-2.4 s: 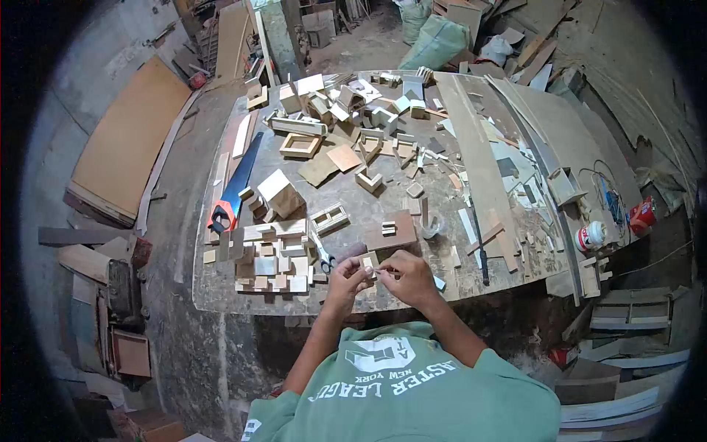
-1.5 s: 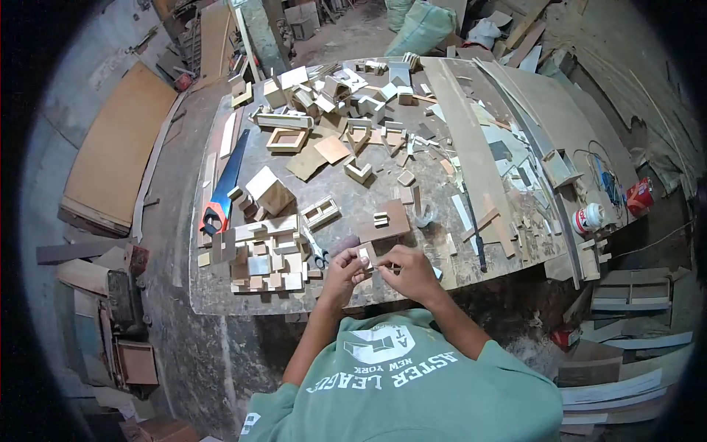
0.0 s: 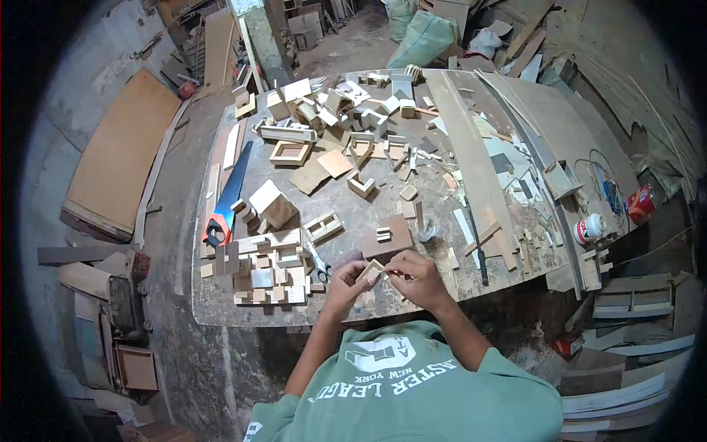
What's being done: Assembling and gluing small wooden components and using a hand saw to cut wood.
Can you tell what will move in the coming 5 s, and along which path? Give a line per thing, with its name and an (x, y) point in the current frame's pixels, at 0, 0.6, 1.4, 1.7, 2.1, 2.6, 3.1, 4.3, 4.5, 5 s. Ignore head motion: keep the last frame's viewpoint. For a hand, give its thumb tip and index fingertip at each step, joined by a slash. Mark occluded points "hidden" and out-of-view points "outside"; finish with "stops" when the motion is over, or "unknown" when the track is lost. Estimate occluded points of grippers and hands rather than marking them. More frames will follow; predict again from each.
small wooden box assembly: (371, 273) (372, 275) (373, 277) (368, 277) (370, 279) (369, 281) (367, 282) (374, 284) (386, 279) (419, 341)
short thin white stick: (393, 273) (394, 276) (401, 277) (395, 280) (386, 276) (386, 278) (382, 284) (455, 293) (471, 293) (480, 353)
left hand: (373, 278)/(373, 268) (376, 279)/(376, 269) (376, 283)/(369, 270) (371, 282)/(369, 272) (372, 285)/(372, 277) (370, 285)/(372, 279) (367, 285)/(369, 279) (372, 282)/(374, 283) (382, 278)/(387, 276) (418, 336)/(418, 339)
right hand: (392, 276)/(389, 269) (391, 279)/(391, 273) (400, 281)/(399, 273) (398, 285)/(394, 277) (383, 279)/(381, 272) (384, 281)/(382, 274) (383, 288)/(382, 282) (457, 298)/(458, 293) (468, 297)/(470, 291) (480, 362)/(481, 350)

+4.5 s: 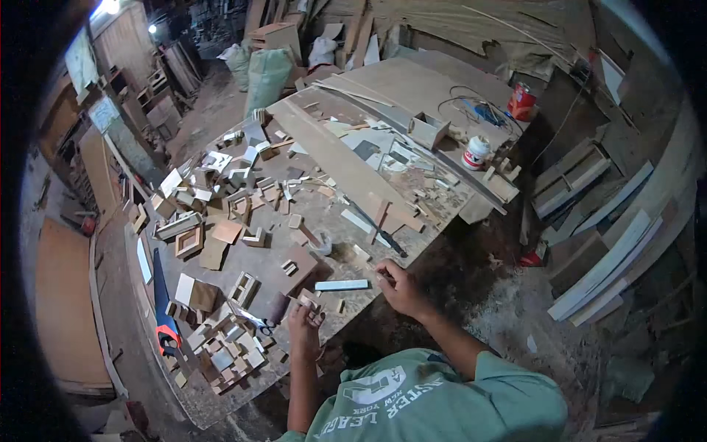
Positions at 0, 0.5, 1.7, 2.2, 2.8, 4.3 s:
small wooden box assembly: (309, 304) (368, 337) (353, 350) (334, 310) (348, 298) (382, 231)
short thin white stick: (380, 273) (425, 315) hidden outside (409, 298) (419, 212)
left hand: (305, 305)/(309, 301) (363, 334)/(366, 337) (343, 352)/(348, 349) (325, 308)/(330, 307) (347, 297)/(351, 297) (379, 232)/(379, 233)
right hand: (378, 277)/(378, 271) (432, 323)/(425, 312) unknown

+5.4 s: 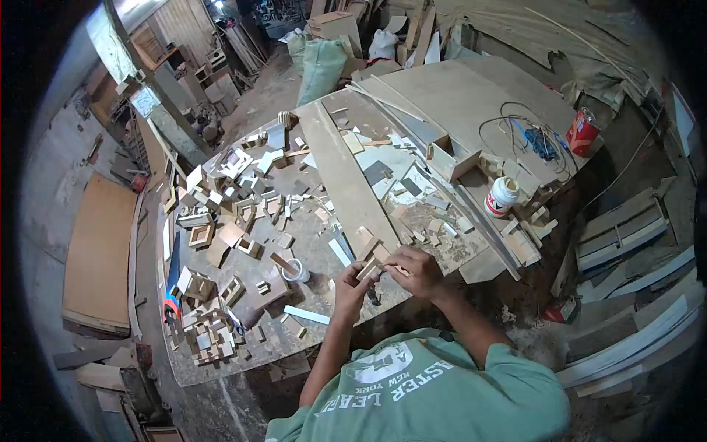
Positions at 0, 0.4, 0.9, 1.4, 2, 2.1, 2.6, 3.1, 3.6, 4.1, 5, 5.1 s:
small wooden box assembly: (370, 271) (366, 274) (350, 283) (345, 299) (347, 301) (347, 301) (348, 302) (344, 314) (349, 296) (349, 311) (301, 357) (295, 373)
short thin white stick: (395, 269) (388, 275) (387, 290) (376, 294) (358, 296) (359, 295) (373, 305) (385, 296) (391, 304) (386, 290) (325, 329) (313, 339)
small pale rectangular wood block: (331, 285) (331, 285) (331, 285) (331, 285) (331, 285) (331, 285) (331, 285) (331, 285) (331, 276) (327, 269) stops
left hand: (374, 275)/(370, 267) (370, 278)/(366, 269) (355, 286)/(351, 278) (349, 303)/(344, 292) (348, 303)/(345, 296) (348, 303)/(346, 296) (347, 300)/(344, 294) (344, 308)/(344, 311) (348, 296)/(345, 288) (344, 308)/(344, 306) (299, 358)/(297, 355) (292, 374)/(291, 370)
right hand: (389, 269)/(389, 263) (391, 278)/(387, 271) (388, 290)/(383, 285) (375, 295)/(371, 290) (356, 298)/(355, 292) (357, 298)/(355, 292) (371, 307)/(369, 302) (389, 297)/(386, 293) (396, 300)/(391, 299) (397, 296)/(388, 292) (328, 332)/(319, 326) (316, 344)/(308, 337)

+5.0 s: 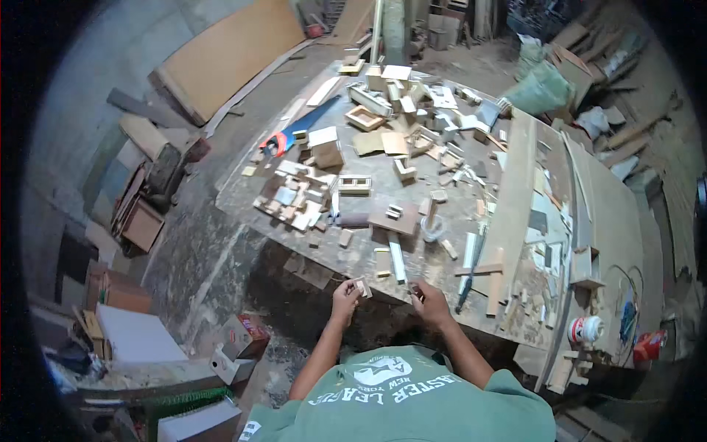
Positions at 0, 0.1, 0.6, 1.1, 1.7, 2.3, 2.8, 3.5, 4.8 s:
small wooden box assembly: (361, 288) (342, 295) (246, 311) (224, 292) (217, 234) (236, 198) (247, 199) (247, 192) (246, 209)
short thin white stick: (413, 292) (395, 290) (268, 292) (243, 265) (246, 222) (245, 201) (239, 205) (249, 208) (254, 214)
left hand: (360, 288)/(360, 284) (340, 294)/(340, 289) (244, 310)/(244, 306) (221, 291)/(222, 288) (213, 234)/(215, 233) (236, 196)/(240, 195) (246, 195)/(250, 196) (246, 191)/(249, 192) (240, 203)/(245, 204)
right hand: (413, 297)/(411, 286) (394, 296)/(393, 285) (275, 296)/(276, 293) (245, 268)/(249, 270) (246, 225)/(250, 227) (247, 204)/(250, 207) (240, 209)/(242, 212) (247, 207)/(251, 212) (254, 213)/(257, 216)

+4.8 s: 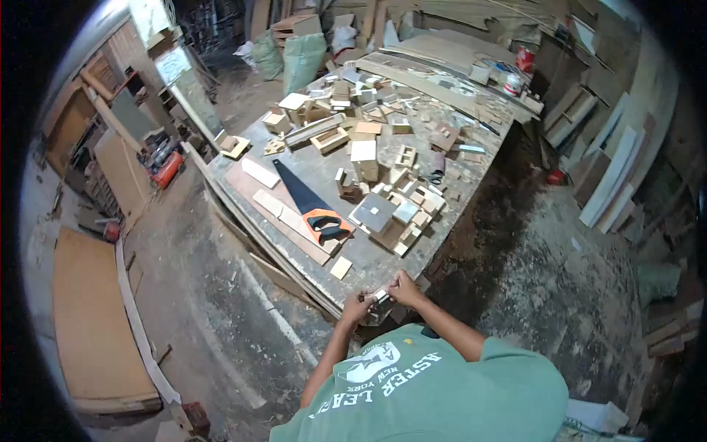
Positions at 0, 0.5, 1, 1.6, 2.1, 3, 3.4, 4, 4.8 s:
small wooden box assembly: (380, 296) (380, 286) (373, 289) (379, 285) (378, 287) (368, 296) (408, 293) (468, 280) (510, 256)
short thin white stick: (391, 284) (394, 281) (388, 279) (387, 272) (410, 282) (377, 267) stops
left hand: (374, 300)/(373, 297) (375, 289)/(373, 291) (371, 298)/(363, 290) (371, 303)/(363, 290) (384, 299)/(369, 290) (368, 305)/(365, 302) (402, 301)/(399, 296) (467, 287)/(463, 279) (509, 259)/(507, 254)
right hand: (386, 288)/(394, 282) (391, 280)/(399, 275) (381, 301)/(392, 277) (378, 294)/(391, 270) (406, 292)/(414, 283) (387, 280)/(384, 271) (420, 290)/(416, 283) (474, 282)/(467, 274) (514, 257)/(509, 253)

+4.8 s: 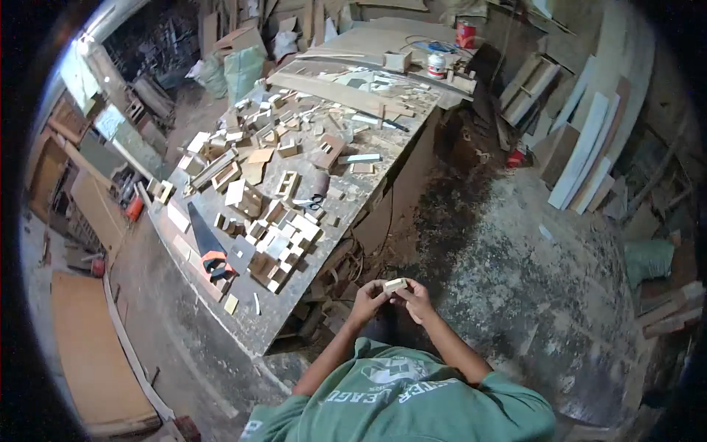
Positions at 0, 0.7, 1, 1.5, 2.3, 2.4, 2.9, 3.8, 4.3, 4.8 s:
small wooden box assembly: (394, 286) (376, 223) (349, 219) (342, 211) (355, 194) (355, 196) (353, 176) hidden hidden hidden
clear plastic glue cup: (346, 134) (346, 134) (346, 134) (346, 134) (349, 138) (345, 138) (354, 142) (350, 172) (350, 169) (354, 168)
flat wooden glue stick: hidden (336, 124) (336, 124) (336, 124) (337, 127) (334, 127) (346, 136) (365, 129) (357, 135) (363, 135)
left hand: (389, 292)/(390, 285) (369, 228)/(369, 223) (345, 222)/(343, 218) (336, 210)/(339, 210) (346, 201)/(350, 199) (349, 202)/(352, 199) (357, 177)/(336, 170) (358, 168)/(343, 166) (357, 165)/(338, 165) (364, 167)/(345, 160)
right hand: (398, 288)/(396, 281) (381, 225)/(380, 220) (359, 217)/(358, 215) (349, 215)/(348, 211) (343, 146)/(335, 123) (344, 145)/(337, 124) (360, 152)/(345, 134) (362, 148)/(359, 145) stops

